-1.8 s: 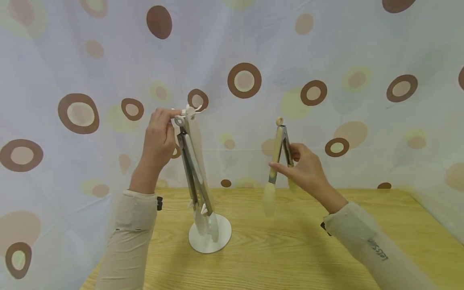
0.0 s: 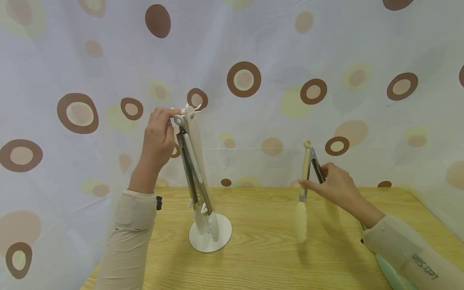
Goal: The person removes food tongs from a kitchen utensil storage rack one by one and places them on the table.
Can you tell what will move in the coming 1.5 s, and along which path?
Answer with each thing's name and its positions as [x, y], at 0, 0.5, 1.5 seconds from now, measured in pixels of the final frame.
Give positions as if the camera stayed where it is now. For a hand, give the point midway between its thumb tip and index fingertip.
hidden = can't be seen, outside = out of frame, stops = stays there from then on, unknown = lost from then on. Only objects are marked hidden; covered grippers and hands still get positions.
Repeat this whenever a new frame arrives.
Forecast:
yellow-tipped steel tongs: [307, 189] [313, 202] [320, 225]
right hand: [312, 175] [318, 190] [322, 210]

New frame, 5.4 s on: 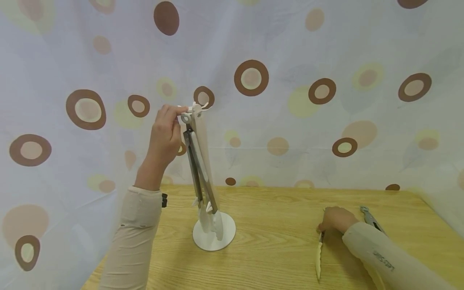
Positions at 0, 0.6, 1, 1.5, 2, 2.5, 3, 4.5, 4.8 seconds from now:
yellow-tipped steel tongs: [322, 240] [342, 233] stops
right hand: [325, 223] [305, 208] [281, 204] [253, 183] [231, 168] [217, 164] stops

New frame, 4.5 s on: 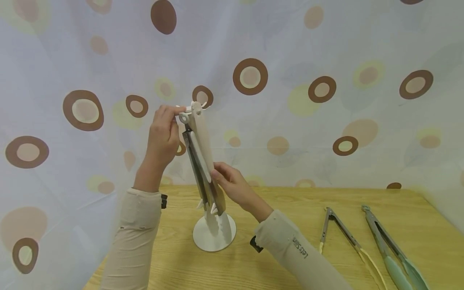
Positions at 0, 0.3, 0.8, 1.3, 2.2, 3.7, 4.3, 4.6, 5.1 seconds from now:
cream plastic tongs: [207, 157] [208, 157] [210, 158] [213, 155] [222, 155] [257, 174] [264, 187] [268, 193] [277, 210]
right hand: [215, 168] [216, 168] [217, 168] [220, 167] [229, 165] [260, 172] [268, 181] [271, 188] [281, 201]

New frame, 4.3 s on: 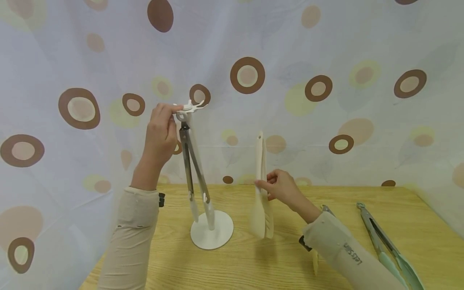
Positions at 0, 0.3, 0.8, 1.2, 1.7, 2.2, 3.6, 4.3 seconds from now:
cream plastic tongs: [261, 185] [265, 191] [273, 208] [279, 217] [284, 229] [287, 233] [288, 238] [288, 239]
right hand: [265, 179] [268, 186] [277, 199] [280, 210] [285, 218] [287, 223] [287, 223] [283, 218]

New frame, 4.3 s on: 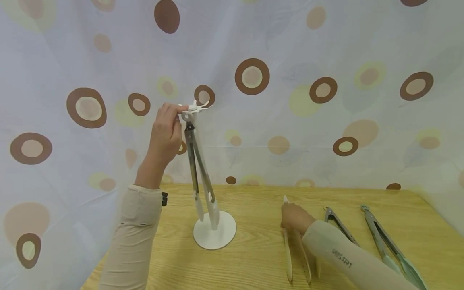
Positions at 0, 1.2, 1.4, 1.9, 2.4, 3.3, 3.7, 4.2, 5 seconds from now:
cream plastic tongs: [292, 240] [288, 211] stops
white-tipped steel tongs: [200, 172] [200, 172] [200, 172] [200, 172] [197, 173] [197, 179] [196, 179] [196, 178] [213, 173]
right hand: [286, 220] [230, 173] [221, 165] [212, 162] [206, 163] [202, 171] [202, 172] [202, 172] [217, 165]

